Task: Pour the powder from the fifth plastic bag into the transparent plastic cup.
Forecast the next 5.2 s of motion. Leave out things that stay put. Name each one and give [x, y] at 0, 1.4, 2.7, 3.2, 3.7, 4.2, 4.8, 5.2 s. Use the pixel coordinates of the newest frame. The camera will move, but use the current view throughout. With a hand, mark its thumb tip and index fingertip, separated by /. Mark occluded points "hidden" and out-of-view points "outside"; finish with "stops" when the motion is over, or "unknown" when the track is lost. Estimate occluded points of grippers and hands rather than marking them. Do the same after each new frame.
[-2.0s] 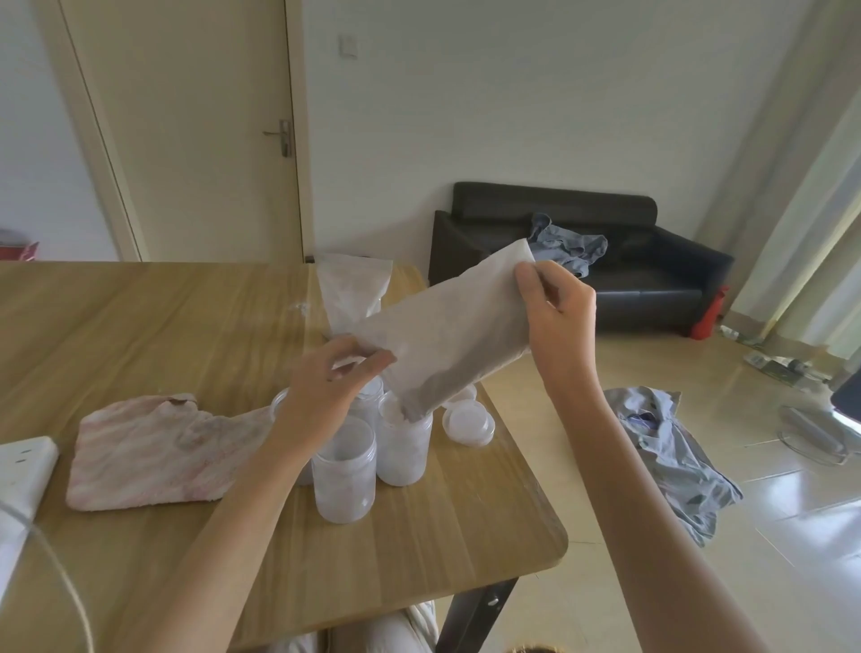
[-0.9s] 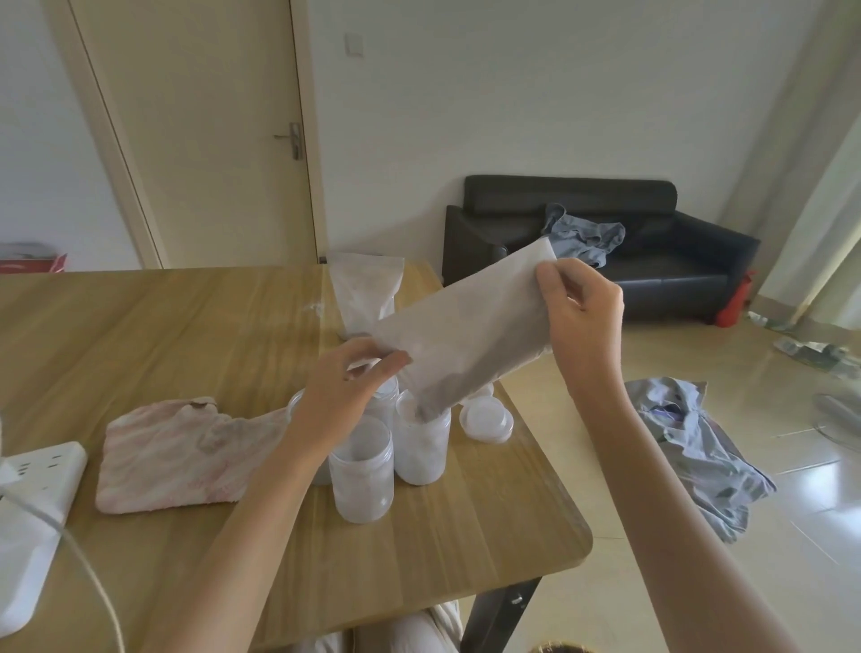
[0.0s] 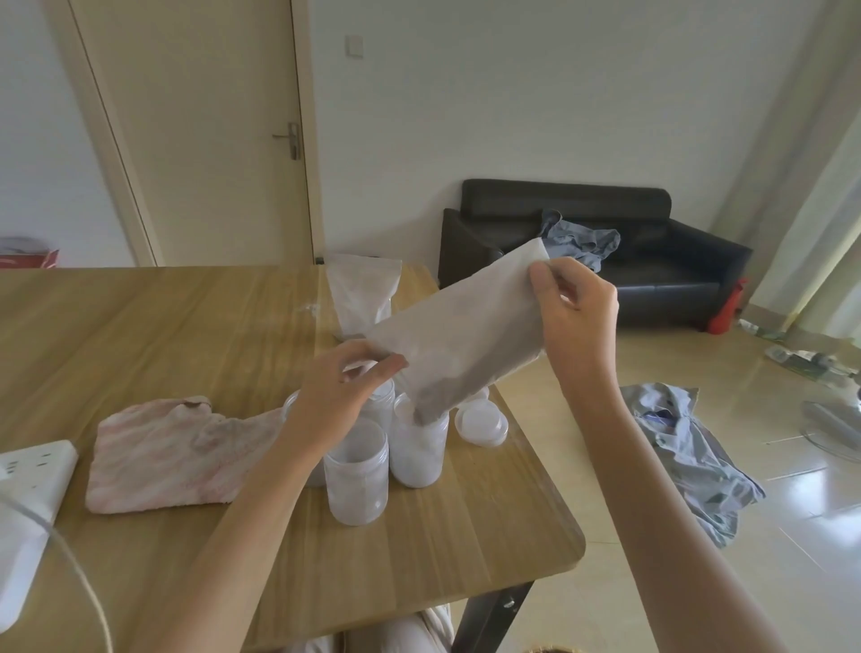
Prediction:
right hand: [538, 263]/[521, 274] [529, 261]/[516, 269] [517, 262]/[504, 266] [514, 259]/[501, 266] [516, 258]/[503, 263] [519, 256]/[505, 259] [518, 255]/[506, 258] [512, 257]/[501, 262]

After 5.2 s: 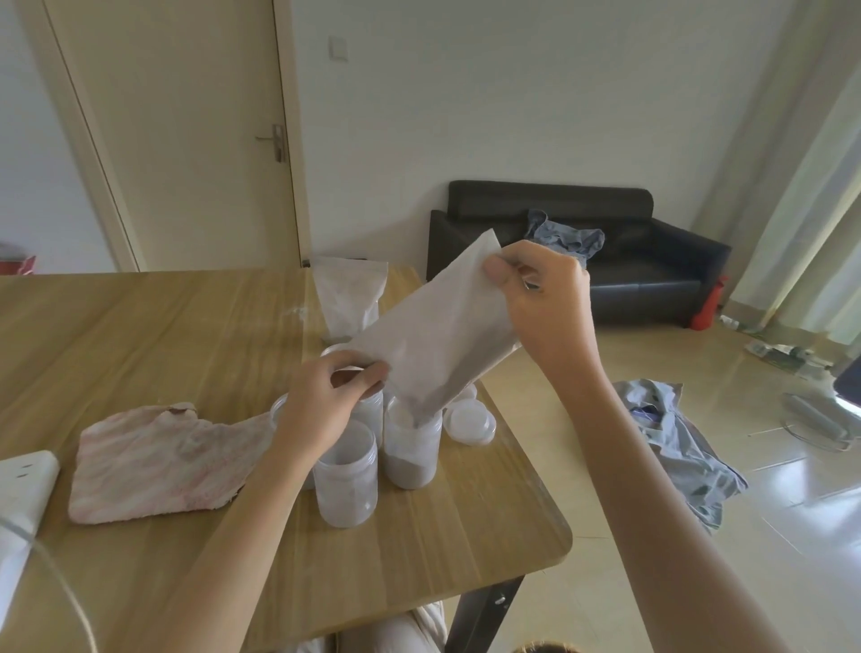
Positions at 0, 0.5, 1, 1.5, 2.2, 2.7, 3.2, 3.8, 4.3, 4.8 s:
left hand: [383, 367]/[382, 367] [380, 366]/[379, 369] [379, 367]/[379, 368] [382, 370]/[380, 369] [380, 373]/[378, 373] [380, 374]/[379, 375] [382, 374]/[380, 376] [382, 374]/[379, 379] [380, 377]/[378, 380] [375, 383]/[373, 386]
right hand: [494, 258]/[484, 263] [491, 256]/[479, 259] [487, 252]/[474, 254] [480, 252]/[469, 256] [475, 255]/[467, 262] [483, 252]/[471, 256] [476, 255]/[466, 260] [470, 254]/[462, 258] [471, 253]/[466, 259] [500, 269]/[490, 289]

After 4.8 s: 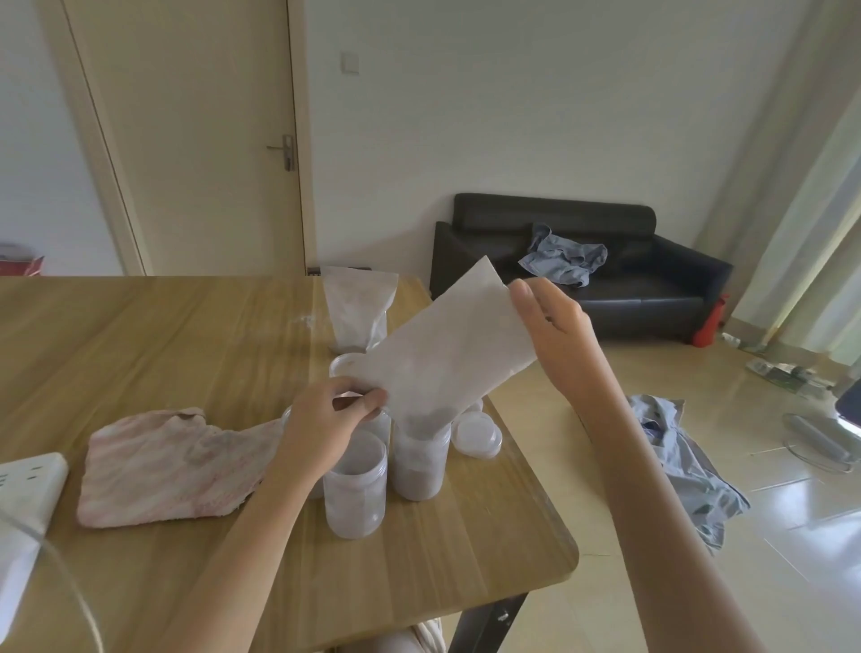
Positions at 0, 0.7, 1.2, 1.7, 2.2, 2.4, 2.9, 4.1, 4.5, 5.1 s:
translucent plastic powder bag: [448, 346] [446, 343] [438, 334] [437, 328] [443, 325] [441, 328] [440, 327] [433, 329] [445, 323] [406, 297]
left hand: [386, 394]/[384, 397] [384, 394]/[386, 402] [384, 393]/[389, 397] [382, 386]/[385, 395] [382, 387]/[389, 395] [384, 386]/[391, 393] [388, 391]/[391, 400] [387, 388]/[390, 398] [387, 386]/[390, 399] [378, 369]/[391, 369]
right hand: [513, 285]/[502, 304] [550, 331]/[533, 334] [537, 309]/[527, 303] [535, 290]/[527, 280] [539, 292]/[531, 283] [539, 293]/[529, 283] [539, 282]/[531, 272] [529, 287]/[518, 277] [542, 283]/[536, 270] [473, 343]/[445, 354]

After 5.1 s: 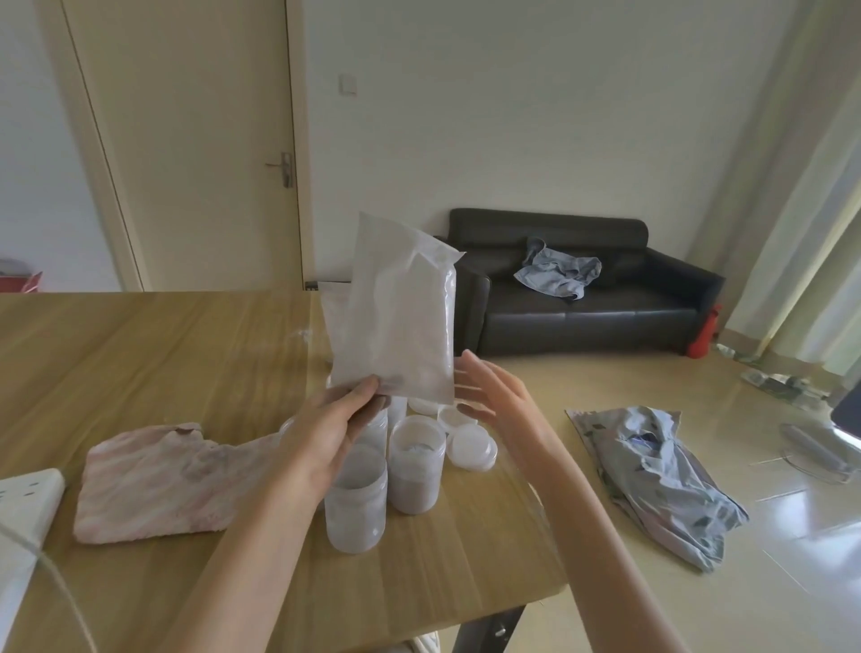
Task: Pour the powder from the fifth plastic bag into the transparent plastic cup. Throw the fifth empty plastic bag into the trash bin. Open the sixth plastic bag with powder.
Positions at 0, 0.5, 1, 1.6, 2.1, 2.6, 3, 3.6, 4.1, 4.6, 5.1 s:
translucent plastic powder bag: [401, 312] [477, 341] [616, 414] outside outside outside stops
translucent plastic powder bag: [334, 312] [334, 312] [334, 312] [334, 312] [334, 312] [334, 312] [334, 312] [334, 312] [334, 312] [350, 320] [383, 264]
left hand: [374, 383]/[386, 382] [427, 386]/[420, 396] [578, 461]/[567, 462] outside outside outside [606, 628]/[592, 614] [541, 466]/[530, 460] [403, 361]/[404, 362] [358, 334]/[354, 339] [364, 313]/[366, 325]
right hand: [465, 357]/[439, 367] [512, 398]/[502, 385] [653, 492]/[643, 479] outside outside outside outside/[653, 652] [562, 474]/[548, 470] [432, 352]/[418, 352] [363, 289]/[366, 297] [408, 216]/[407, 227]

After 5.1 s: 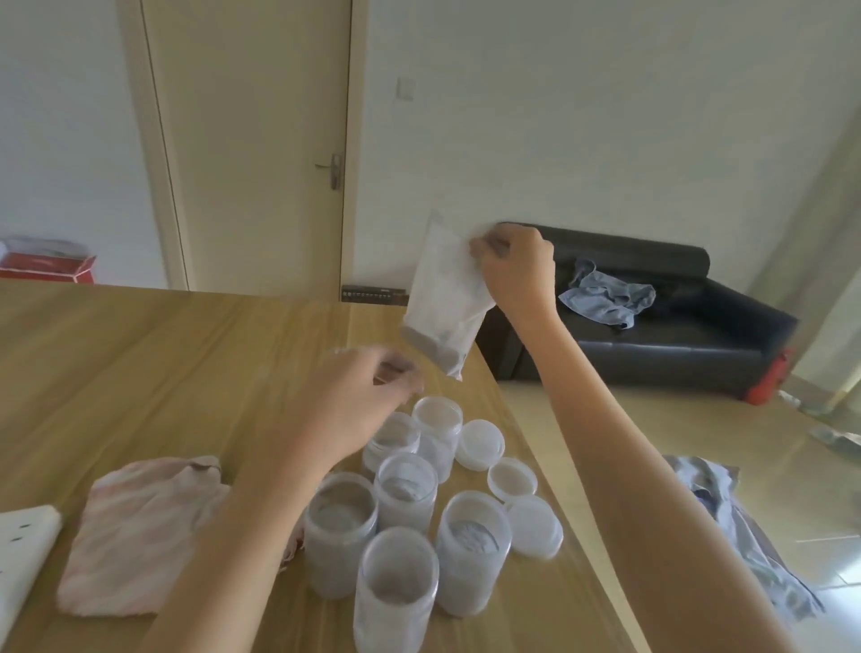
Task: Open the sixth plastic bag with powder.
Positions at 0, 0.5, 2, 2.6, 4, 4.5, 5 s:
translucent plastic powder bag: [445, 296] [603, 468] [566, 616] [567, 622] [570, 622] [569, 625] [580, 626]
left hand: [426, 365]/[427, 379] [591, 468]/[607, 480] [580, 623]/outside [595, 633]/outside [611, 648]/outside [596, 644]/outside [597, 640]/outside
right hand: [483, 243]/[479, 255] [637, 363]/[628, 381] outside outside outside outside [627, 614]/[611, 626]

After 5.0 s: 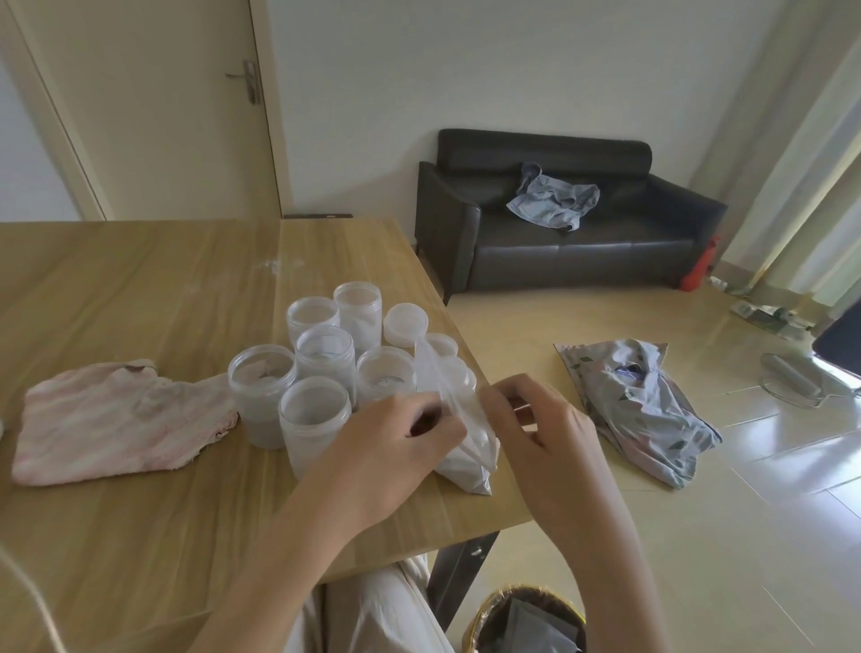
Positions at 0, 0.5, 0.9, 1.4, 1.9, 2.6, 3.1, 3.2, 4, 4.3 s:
translucent plastic powder bag: [459, 417] [464, 426] [469, 427] [486, 430] [475, 386] [474, 360] [434, 349] [417, 349] [389, 352] [392, 353]
left hand: [459, 413]/[436, 452] [425, 381]/[382, 422] [421, 412]/[457, 418] [521, 380]/[491, 387] [474, 263]/[468, 306] [419, 313]/[441, 321] [344, 269]/[420, 256] [329, 263]/[405, 245] [318, 250]/[385, 245] [325, 249]/[389, 247]
right hand: [482, 392]/[474, 406] [523, 393]/[513, 398] [533, 364]/[501, 392] [532, 405]/[498, 442] [514, 421]/[471, 397] [572, 343]/[550, 326] [506, 364]/[478, 335] [505, 359]/[470, 339] [498, 360]/[483, 352] [496, 367]/[484, 357]

